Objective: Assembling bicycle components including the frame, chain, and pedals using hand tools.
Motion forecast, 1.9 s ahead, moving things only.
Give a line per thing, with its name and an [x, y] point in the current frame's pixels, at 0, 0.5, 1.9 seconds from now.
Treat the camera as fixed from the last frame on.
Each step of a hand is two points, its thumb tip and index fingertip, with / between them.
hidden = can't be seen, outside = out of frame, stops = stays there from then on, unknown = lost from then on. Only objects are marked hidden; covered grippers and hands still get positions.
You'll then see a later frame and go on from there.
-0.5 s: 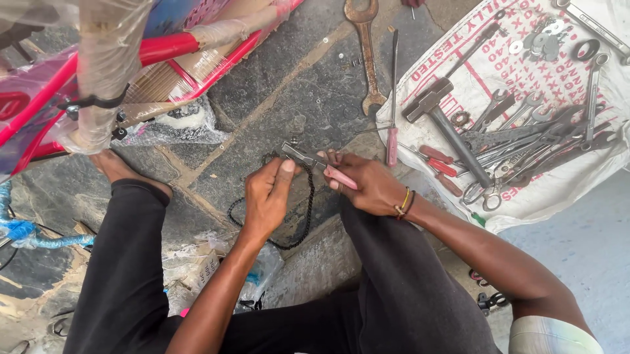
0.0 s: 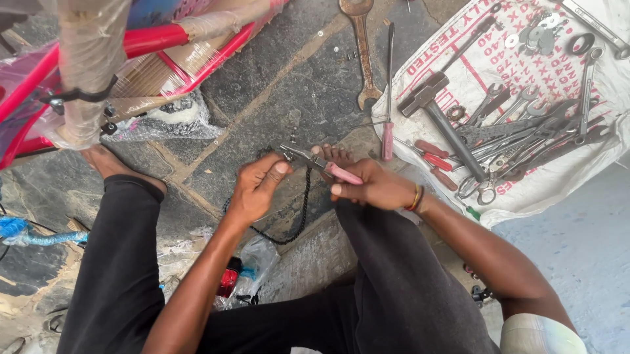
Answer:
pink-handled pliers: [323, 165] [471, 61] [476, 81]
black bicycle chain: [295, 234] [303, 225] [303, 207]
left hand: [285, 165]/[288, 172] [233, 183]/[230, 174] [260, 159]/[249, 157]
right hand: [338, 183]/[339, 176] [449, 90]/[451, 110] [381, 75]/[385, 64]

